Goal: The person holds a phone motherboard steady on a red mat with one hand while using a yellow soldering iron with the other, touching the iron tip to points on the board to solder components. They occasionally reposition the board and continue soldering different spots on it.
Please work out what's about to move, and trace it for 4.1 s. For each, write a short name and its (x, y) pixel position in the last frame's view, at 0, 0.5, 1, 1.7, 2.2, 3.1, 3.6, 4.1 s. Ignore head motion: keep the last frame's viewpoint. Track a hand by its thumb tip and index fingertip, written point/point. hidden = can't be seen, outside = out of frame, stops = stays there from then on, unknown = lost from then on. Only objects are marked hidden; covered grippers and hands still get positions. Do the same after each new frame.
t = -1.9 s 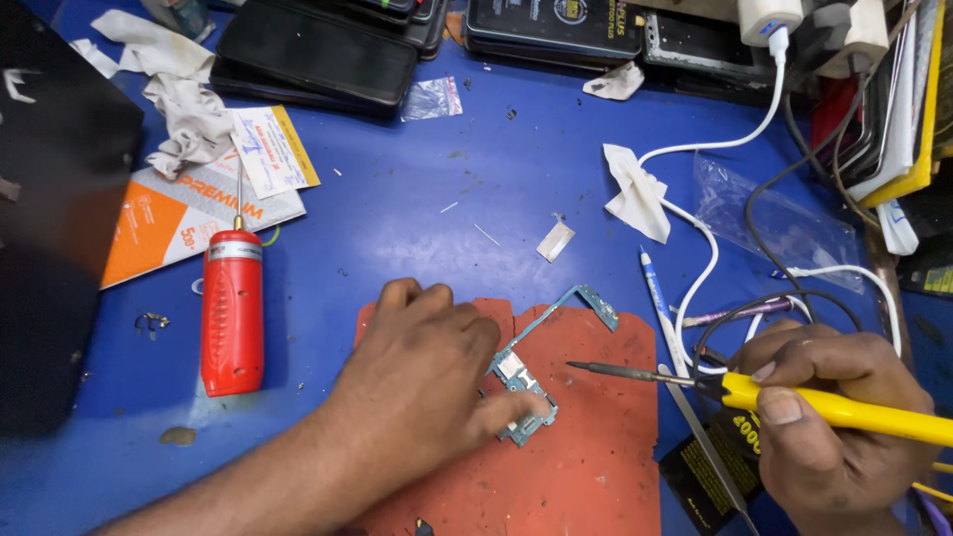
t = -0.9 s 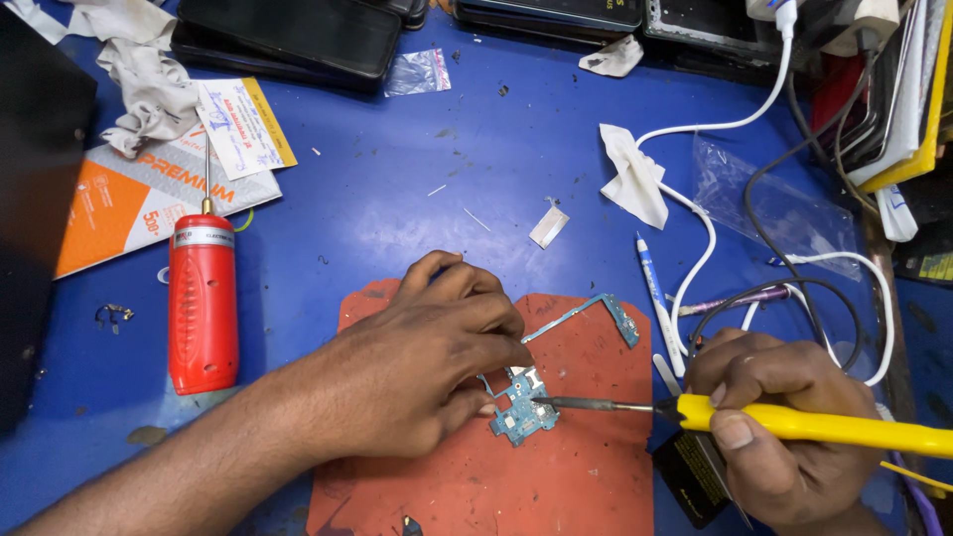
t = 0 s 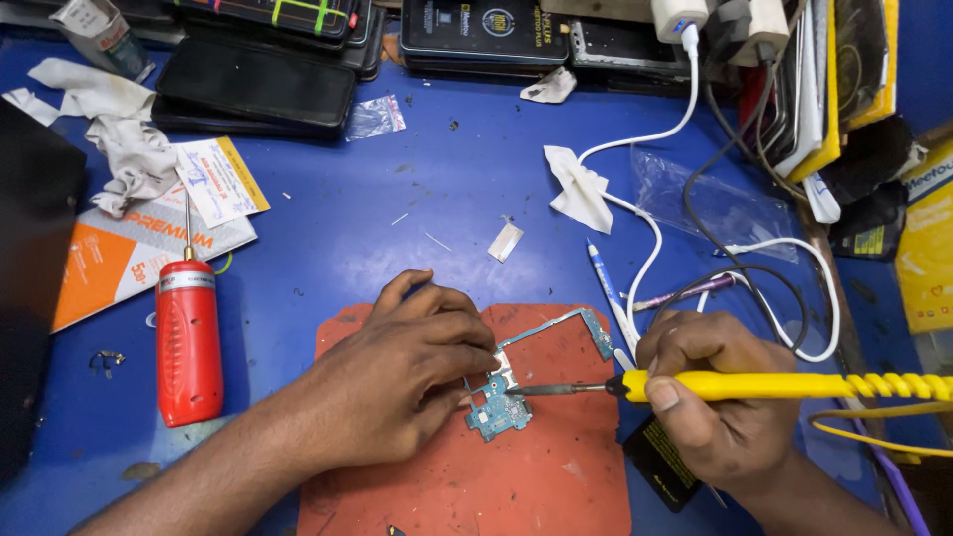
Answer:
right hand: (660, 375)/(670, 369) (661, 369)/(671, 361) (658, 373)/(668, 365) (643, 375)/(655, 370) stops

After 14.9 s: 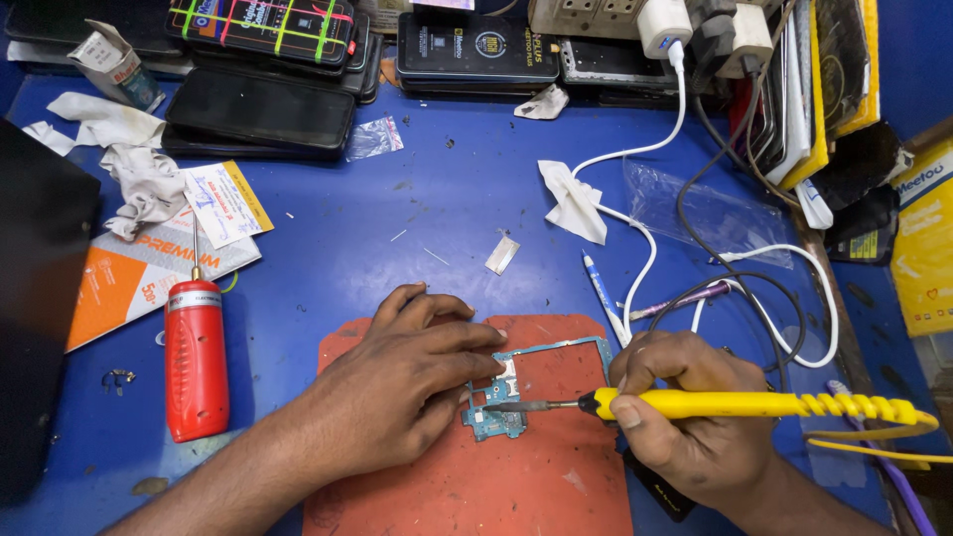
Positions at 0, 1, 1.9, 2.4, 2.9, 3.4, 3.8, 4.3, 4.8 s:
yellow soldering iron: (721, 404) (725, 406) (726, 406) (729, 405) (735, 407) (747, 405) (769, 409) (765, 410) (749, 408)
left hand: (459, 402)/(494, 377) (459, 402)/(494, 377) (458, 403)/(495, 376) (457, 402)/(494, 375) (457, 404)/(496, 375) (454, 398)/(485, 376) (427, 429)/(505, 385) (471, 429)/(456, 374) (484, 468)/(460, 389)
right hand: (621, 395)/(636, 385) (623, 398)/(638, 387) (626, 398)/(641, 387) (629, 398)/(642, 385) (636, 401)/(650, 392) (655, 397)/(665, 390) (678, 398)/(688, 384) (675, 396)/(684, 383) (655, 393)/(669, 384)

